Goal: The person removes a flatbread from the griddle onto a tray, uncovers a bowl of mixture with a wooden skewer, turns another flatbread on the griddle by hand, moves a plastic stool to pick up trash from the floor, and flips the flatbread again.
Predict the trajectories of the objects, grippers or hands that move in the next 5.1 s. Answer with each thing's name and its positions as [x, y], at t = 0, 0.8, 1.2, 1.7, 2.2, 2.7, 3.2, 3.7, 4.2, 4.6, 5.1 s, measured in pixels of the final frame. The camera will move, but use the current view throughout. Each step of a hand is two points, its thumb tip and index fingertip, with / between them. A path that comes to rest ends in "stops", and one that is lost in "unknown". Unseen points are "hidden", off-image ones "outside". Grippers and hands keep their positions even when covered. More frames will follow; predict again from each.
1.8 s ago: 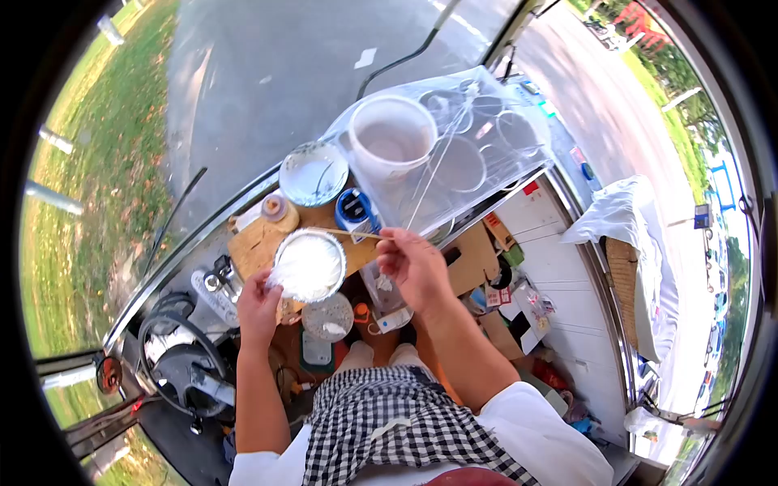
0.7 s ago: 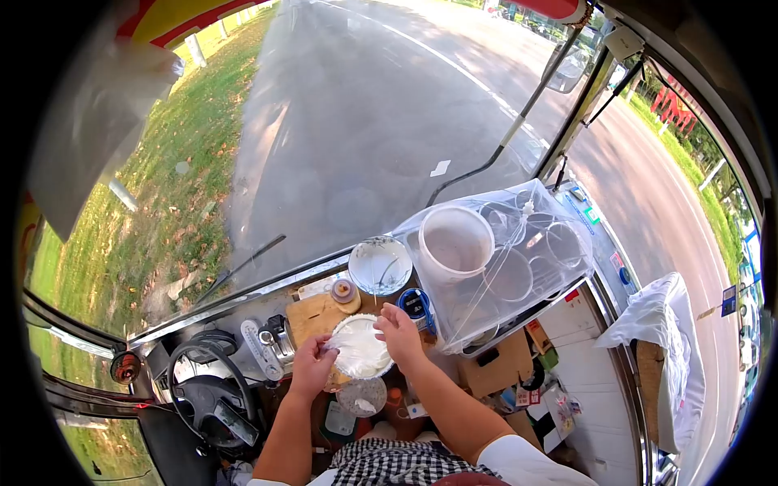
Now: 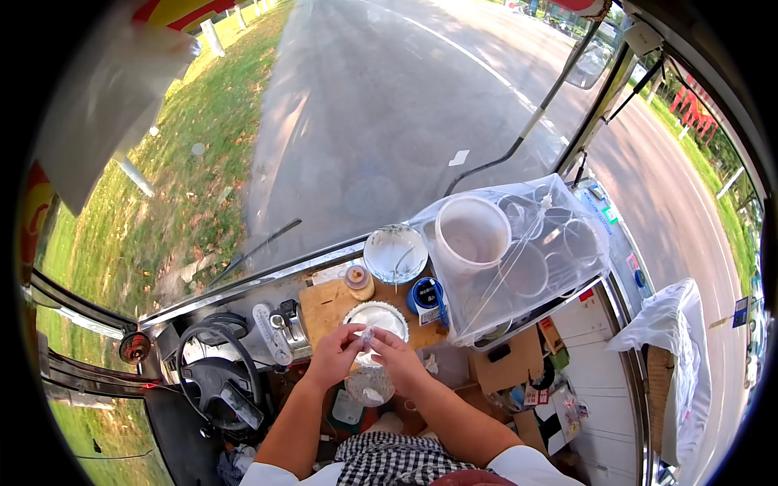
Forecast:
left hand: [362, 343]/[364, 329] [336, 328]/[332, 328] [341, 305]/[340, 308] [334, 312]/[335, 315] [334, 321]/[332, 321] [337, 334]/[329, 327] [331, 332]/[327, 334] [327, 326]/[326, 331] [336, 342]/[333, 340] [331, 336]/[331, 337] [331, 330]/[331, 333]
right hand: [372, 339]/[368, 331] [394, 338]/[391, 333] [406, 325]/[402, 320] [410, 320]/[406, 310] [409, 336]/[408, 325] [407, 342]/[408, 330] [408, 343]/[407, 335] [413, 340]/[412, 343] [422, 333]/[419, 336] [420, 338]/[417, 341] [425, 334]/[422, 337]

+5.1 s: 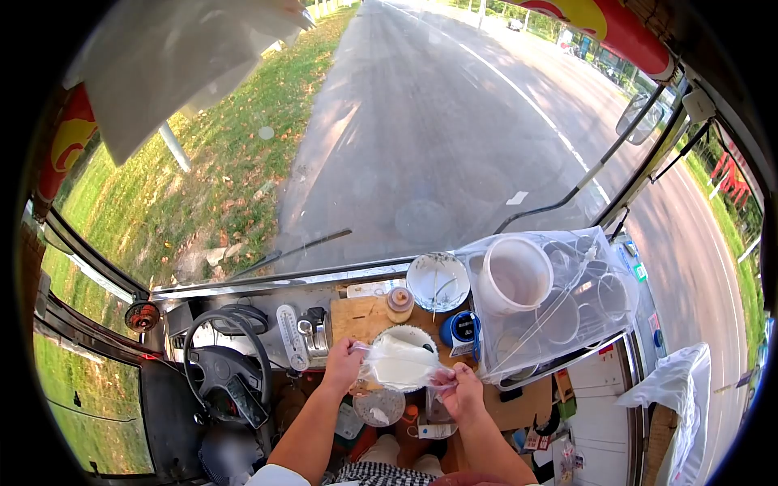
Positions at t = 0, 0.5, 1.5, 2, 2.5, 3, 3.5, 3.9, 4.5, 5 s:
left hand: [364, 347]/[363, 350] [366, 348]/[364, 353] [364, 350]/[359, 355] [366, 343]/[364, 346] [373, 331]/[372, 337] [378, 333]/[374, 328] [361, 344]/[350, 331] [365, 378]/[357, 365] [424, 449]/[419, 438] [365, 385]/[361, 382]
right hand: [458, 365]/[455, 368] [446, 365]/[445, 364] [435, 378]/[432, 379] [436, 374]/[429, 376] [436, 366]/[428, 365] [442, 365]/[433, 364] [440, 380]/[439, 378] [468, 418]/[467, 415] [515, 467]/[510, 468] [514, 463]/[508, 463]

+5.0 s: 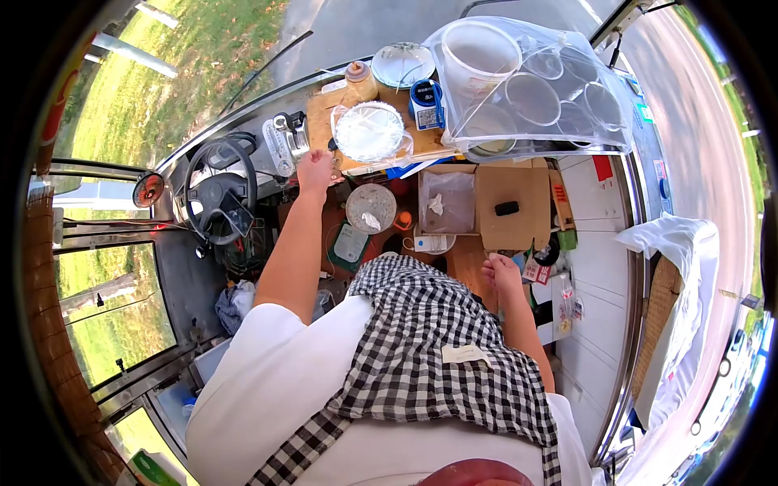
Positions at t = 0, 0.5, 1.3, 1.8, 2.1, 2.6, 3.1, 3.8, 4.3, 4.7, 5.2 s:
left hand: [329, 153]/[326, 154] [338, 125]/[330, 123] [339, 92]/[339, 93] [334, 101]/[328, 92] [340, 141]/[332, 134] [379, 236]/[376, 228] [401, 251]/[399, 247] [496, 305]/[494, 300] [515, 374]/[514, 367] [539, 389]/[538, 385] [518, 445]/[519, 442]
right hand: [492, 255]/[487, 256] [406, 161]/[411, 163] [390, 123]/[389, 128] [470, 214]/[466, 213] [506, 308]/[501, 306] [512, 341]/[509, 340] [487, 365]/[483, 364] [424, 422]/[421, 423] [430, 461]/[428, 458] [424, 456]/[424, 453] [403, 473]/[402, 470]

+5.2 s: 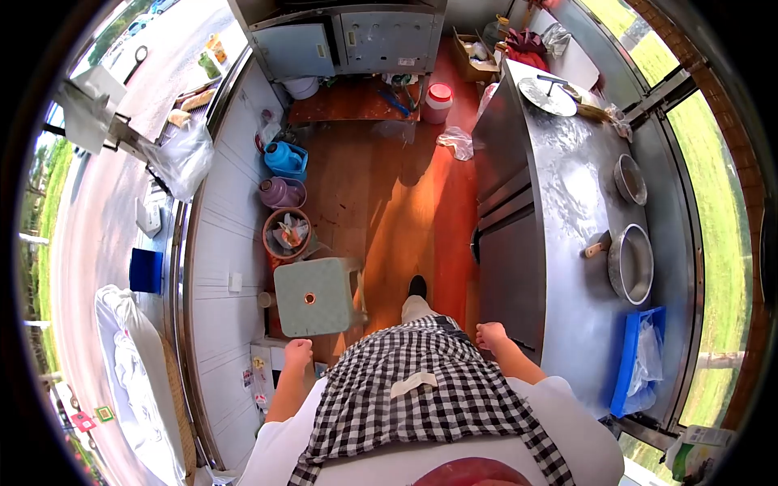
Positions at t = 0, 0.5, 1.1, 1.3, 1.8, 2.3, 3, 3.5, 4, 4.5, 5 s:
left hand: [310, 341]/[310, 344] [332, 270]/[330, 273] [315, 158]/[313, 164] [317, 132]/[315, 137] [348, 144]/[347, 151] [344, 138]/[343, 145] [304, 118]/[304, 124] [321, 124]/[321, 130] [344, 129]/[346, 135] [319, 114]/[320, 119] [321, 139]/[322, 145]
right hand: [477, 325]/[475, 328] [483, 223]/[481, 228] [462, 142]/[461, 148] [459, 133]/[458, 138] [455, 81]/[456, 84] [437, 84]/[439, 87] [419, 75]/[422, 78] [419, 67]/[421, 70] [423, 67]/[424, 69] [416, 60]/[416, 64] [410, 61]/[411, 63]

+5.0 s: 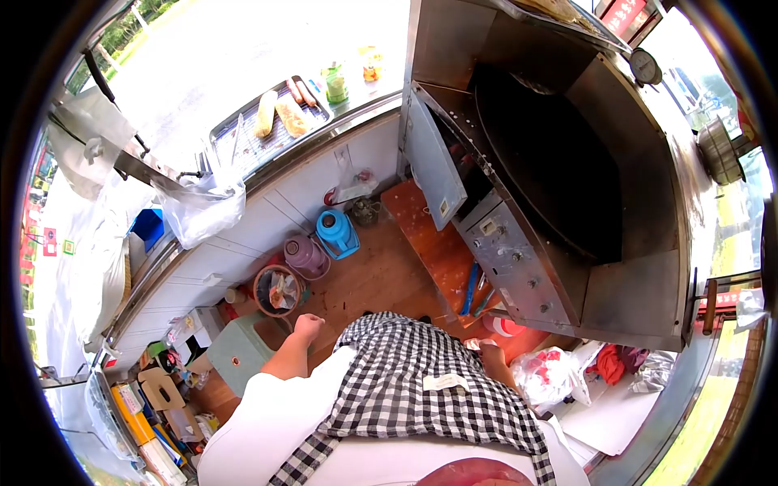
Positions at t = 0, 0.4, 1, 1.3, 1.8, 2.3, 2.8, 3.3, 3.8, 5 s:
left hand: [324, 321]/[321, 324] [328, 320]/[326, 322] [330, 323]/[329, 325] [331, 326]/[330, 327] [330, 321]/[326, 321] [328, 317]/[324, 319] [322, 319]/[321, 320] [306, 326]/[306, 329] [304, 335]/[305, 338] [324, 338]/[325, 341]
right hand: [481, 344]/[479, 346] [483, 349]/[481, 351] [482, 357]/[480, 362] [482, 353]/[480, 359] [479, 352]/[480, 359] [478, 352]/[478, 359] [470, 350]/[470, 354] [457, 341]/[455, 347] [457, 318]/[455, 325] [471, 320]/[471, 323]

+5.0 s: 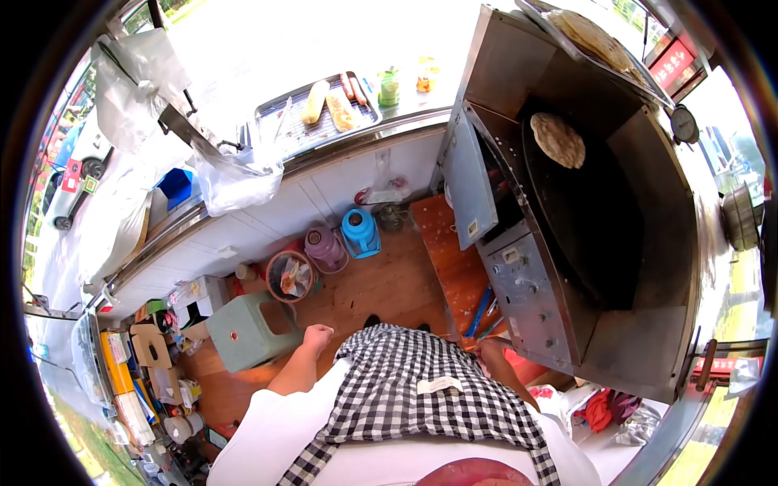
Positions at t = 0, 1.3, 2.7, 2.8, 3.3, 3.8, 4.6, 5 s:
round flatbread: [558, 140] [558, 140] [558, 140] [558, 140] [558, 140] [564, 183] [556, 194] [550, 200]
left hand: [332, 330]/[333, 333] [318, 308]/[318, 310] [313, 310]/[313, 311] [319, 304]/[318, 305] [425, 233]/[426, 227] [569, 202]/[568, 184] [586, 191]/[591, 184] [593, 193]/[601, 186]
right hand: [478, 340]/[477, 343] [455, 364]/[452, 369] [442, 377]/[437, 383] [441, 378]/[436, 385] [458, 371]/[452, 371] [476, 377]/[472, 382] [488, 382]/[486, 386] [498, 379]/[494, 380]

